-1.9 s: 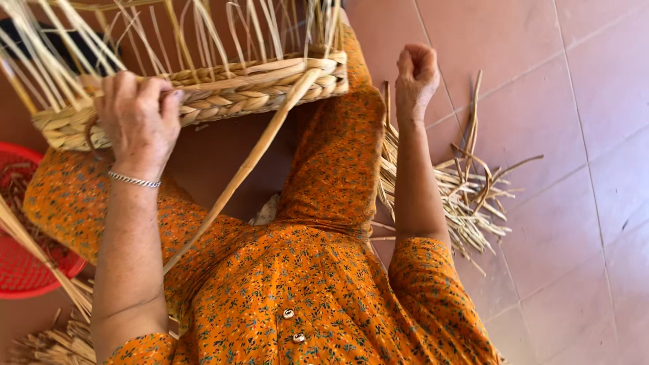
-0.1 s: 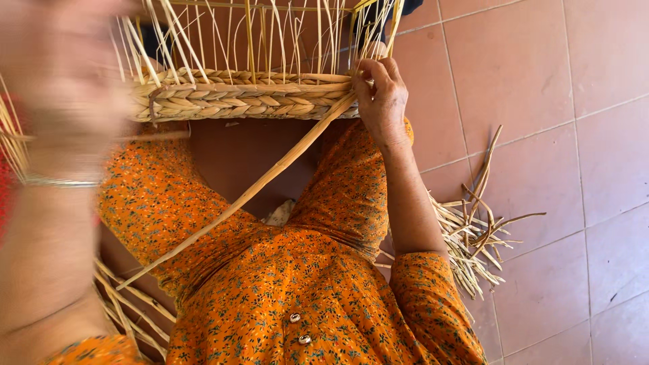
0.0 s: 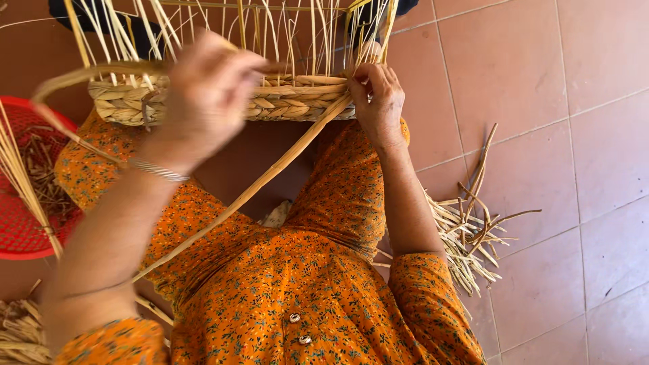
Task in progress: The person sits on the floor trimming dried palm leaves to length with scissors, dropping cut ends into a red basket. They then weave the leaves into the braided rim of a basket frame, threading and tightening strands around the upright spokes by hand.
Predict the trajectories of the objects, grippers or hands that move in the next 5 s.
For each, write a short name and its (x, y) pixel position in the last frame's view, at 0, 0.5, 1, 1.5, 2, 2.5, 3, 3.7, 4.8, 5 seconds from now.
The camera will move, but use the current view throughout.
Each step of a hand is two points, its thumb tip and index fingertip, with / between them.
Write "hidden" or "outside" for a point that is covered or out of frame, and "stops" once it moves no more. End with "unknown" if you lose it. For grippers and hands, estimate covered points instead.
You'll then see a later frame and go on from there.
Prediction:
thick dried palm leaf strand: (253, 189) (253, 189) (253, 189) (231, 127) (266, 121) (235, 122) (155, 114) (147, 97) (124, 97) (156, 129)
long tapering dried palm leaf strand: (86, 73) (131, 85) (135, 87) (126, 82) (154, 94) (167, 142) (219, 143) (158, 130) (242, 12) outside
short brown-tipped palm leaf strand: (142, 110) (142, 110) (142, 110) (142, 110) (220, 110) (290, 110) (276, 126) (277, 119) (187, 7) (194, 22)
left hand: (256, 74)/(249, 68) (333, 97)/(334, 88) (328, 96)/(334, 91) (293, 86)/(304, 82) (330, 68)/(319, 65) (330, 114)/(330, 109) (241, 96)/(232, 100) (263, 147)/(247, 110) (325, 56)/(310, 62) (297, 60)/(300, 70)
right hand: (352, 79)/(357, 75) (353, 100)/(359, 97) (347, 79)/(353, 68) (340, 83)/(335, 74) (343, 84)/(344, 79) (333, 79)/(333, 75) (329, 77)/(338, 84) (327, 70)/(323, 64) (329, 79)/(329, 75) (328, 78)/(329, 73)

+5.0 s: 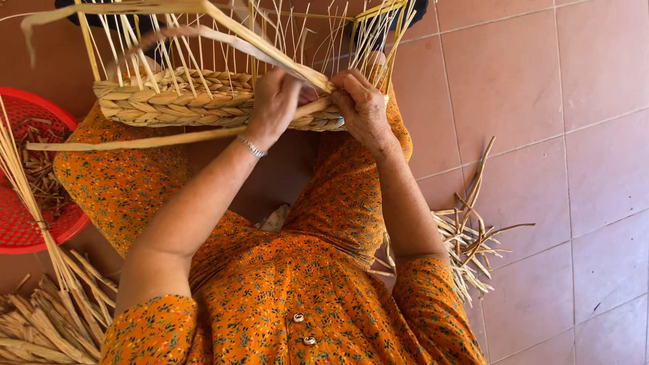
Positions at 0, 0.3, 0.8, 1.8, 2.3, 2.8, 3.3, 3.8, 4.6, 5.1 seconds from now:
woven basket frame with upright spokes: (238, 85) (242, 87) (244, 85) (247, 90) (244, 85) (242, 86) (250, 91) (251, 91) (249, 91) (245, 85)
thick dried palm leaf strand: (177, 139) (182, 155) (164, 201) (171, 141) (281, 41) (247, 37) (150, 72) (151, 122) (119, 107) (163, 138)
long tapering dried palm leaf strand: (208, 8) (172, 53) (139, 82) (146, 91) (141, 90) (129, 113) (147, 131) (106, 129) (116, 69) (258, 29)
short brown-tipped palm leaf strand: (213, 34) (217, 69) (199, 113) (204, 119) (207, 123) (229, 134) (252, 145) (251, 143) (236, 83) (226, 40)
left hand: (306, 71)/(308, 80) (322, 133)/(321, 123) (286, 111)/(275, 110) (272, 128)/(267, 121) (300, 86)/(300, 83) (294, 92)/(292, 96) (252, 90)/(246, 79) (238, 104)/(231, 109) (224, 77)/(221, 74) (298, 79)/(290, 78)
right hand: (335, 89)/(336, 85) (322, 93)/(324, 89) (320, 85)/(328, 93) (325, 103)/(315, 86) (321, 93)/(323, 86) (318, 86)/(317, 83) (309, 92)/(310, 91) (309, 82)/(317, 76) (300, 102)/(298, 89) (307, 92)/(309, 89)

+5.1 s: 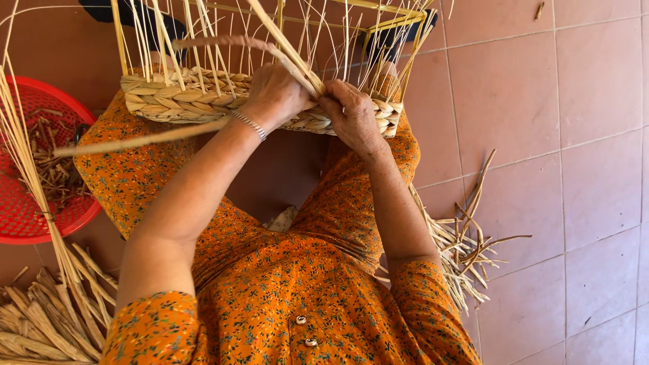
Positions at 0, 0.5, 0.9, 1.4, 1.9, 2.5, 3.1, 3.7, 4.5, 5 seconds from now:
thick dried palm leaf strand: (172, 135) (270, 165) (250, 170) (250, 164) (281, 140) (257, 49) (256, 48) (150, 95) (154, 95) (137, 82)
long tapering dried palm leaf strand: (276, 33) (173, 124) (135, 126) (158, 119) (176, 93) (146, 95) (161, 133) (143, 130) (155, 140) (283, 33)
short brown-tipped palm leaf strand: (243, 42) (228, 53) (185, 99) (199, 101) (212, 103) (220, 79) (229, 55) (267, 138) hidden hidden
left hand: (310, 84)/(303, 83) (275, 100)/(296, 109) (272, 102)/(268, 78) (246, 112)/(235, 111) (258, 163)/(251, 140) (278, 95)/(274, 93) (283, 88)/(281, 95) (240, 98)/(233, 102) (256, 124)/(246, 107) (281, 79)/(279, 73)
right hand: (320, 97)/(322, 93) (312, 89)/(316, 81) (312, 96)/(315, 97) (307, 82)/(312, 77) (289, 98)/(285, 85) (304, 92)/(305, 88) (303, 83)/(304, 81) (297, 80)/(301, 87) (290, 90)/(285, 81) (297, 70)/(300, 61)

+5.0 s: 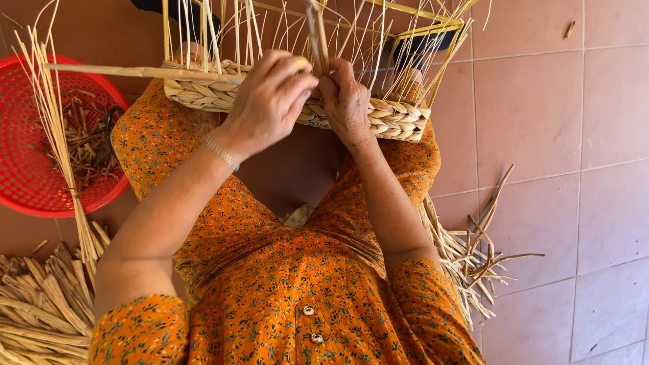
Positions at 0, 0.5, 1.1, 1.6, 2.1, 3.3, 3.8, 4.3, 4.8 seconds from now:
woven basket frame with upright spokes: (299, 87) (297, 84) (297, 86) (290, 85) (297, 79) (350, 78) (329, 89) (329, 89) (335, 87)
black scissors: (112, 127) (112, 127) (112, 127) (112, 127) (112, 127) (100, 126) (2, 142) (292, 143) (344, 165)
thick dried palm leaf strand: (177, 74) (277, 120) (279, 122) (246, 133) (246, 133) (246, 133) (271, 157) (273, 149) (273, 149)
long tapering dried palm leaf strand: (317, 35) (329, 16) (312, 40) (226, 88) (175, 58) (203, 98) stops
short brown-tipped palm leaf strand: hidden hidden (241, 74) hidden hidden (273, 113) (273, 113) (273, 113) hidden
left hand: (311, 80)/(310, 74) (305, 65)/(309, 40) (271, 82)/(269, 74) (212, 62)/(230, 76) (179, 63)/(164, 48) (140, 115)/(125, 106) (77, 190)/(51, 189) (291, 227)/(301, 212) (282, 118)/(268, 106)
right hand: (326, 73)/(330, 64) (318, 75)/(313, 74) (317, 84)/(324, 70) (421, 97)/(429, 89) (413, 110)/(438, 92) (456, 98)/(479, 84) (256, 174)/(247, 162) (300, 175)/(291, 140) (375, 183)/(343, 157)

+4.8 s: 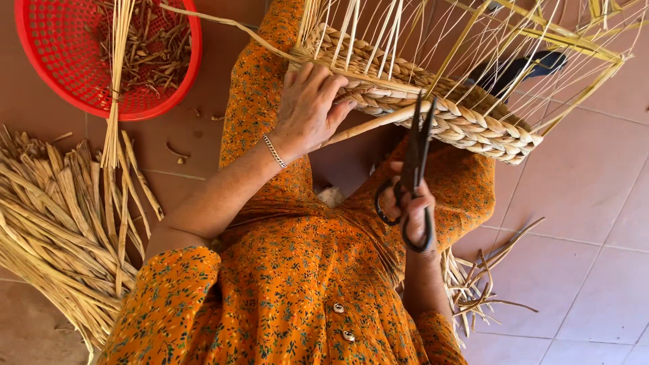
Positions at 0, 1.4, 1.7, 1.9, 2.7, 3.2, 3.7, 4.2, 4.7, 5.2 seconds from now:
black scissors: (412, 177) (361, 168) (333, 164) (304, 157) (218, 121) (209, 120) (182, 129) (139, 78) (152, 78) (156, 101)
long tapering dried palm leaf strand: (279, 53) (283, 41) (283, 41) (288, 37) (262, 64) (270, 69) (301, 76) stops
left hand: (351, 102)/(343, 85) (162, 73)/(154, 58) (179, 25)/outside (195, 23)/(194, 14) (156, 78)/(155, 82) (144, 90)/(142, 93) (164, 118)/(179, 120) (151, 64)/(141, 63) (163, 73)/(150, 59) (165, 85)/(146, 60)
right hand: (427, 202)/(396, 162) (371, 195)/(354, 159) (345, 190)/(332, 155) (318, 184)/(309, 151) (218, 120)/(221, 130) (216, 119)/(208, 129) (189, 177)/(198, 118) (214, 184)/(207, 156) (521, 229)/(517, 225) (399, 214)/(398, 220)

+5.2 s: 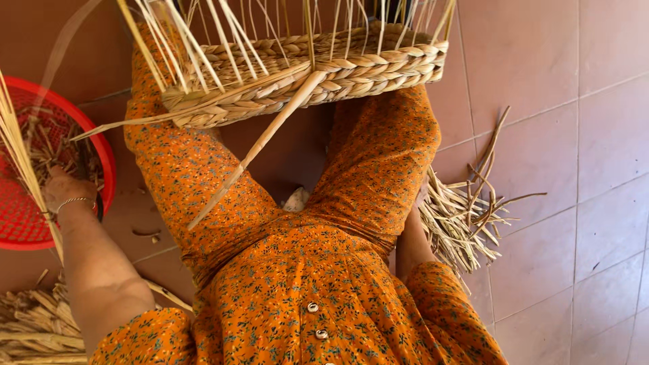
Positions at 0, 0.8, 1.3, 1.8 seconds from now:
long pale dried palm leaf strand: hidden (446, 103) (191, 157) (117, 218)
left hand: (91, 172)/(58, 159) (192, 122)/(181, 107) outside/(14, 69) (28, 96)/outside
right hand: (373, 166)/(375, 172) (438, 155)/(453, 158) (311, 162)/(314, 156) (314, 94)/(293, 77)

